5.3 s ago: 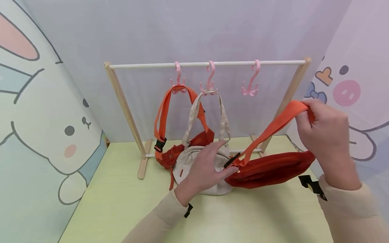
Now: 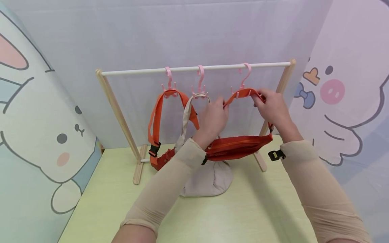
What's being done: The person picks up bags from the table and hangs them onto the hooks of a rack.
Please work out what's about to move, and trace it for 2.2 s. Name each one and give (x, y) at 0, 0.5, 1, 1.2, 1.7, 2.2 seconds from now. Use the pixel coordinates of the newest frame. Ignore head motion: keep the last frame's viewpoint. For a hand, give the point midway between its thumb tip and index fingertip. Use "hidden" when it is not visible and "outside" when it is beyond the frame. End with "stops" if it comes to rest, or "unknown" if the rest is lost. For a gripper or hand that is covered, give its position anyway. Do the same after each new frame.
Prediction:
red waist bag with orange strap: (238, 147) (236, 148) (238, 149) (238, 149) (241, 160) (238, 155)
left hand: (228, 106) (222, 124) (220, 136) (218, 137) (217, 142) (213, 139)
right hand: (254, 95) (256, 108) (258, 118) (259, 119) stops

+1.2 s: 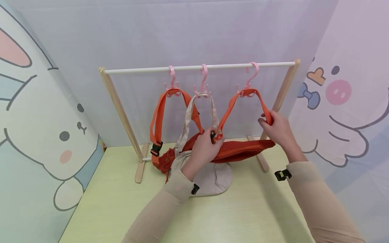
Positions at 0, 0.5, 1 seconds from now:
red waist bag with orange strap: (241, 150) (244, 160) (241, 155)

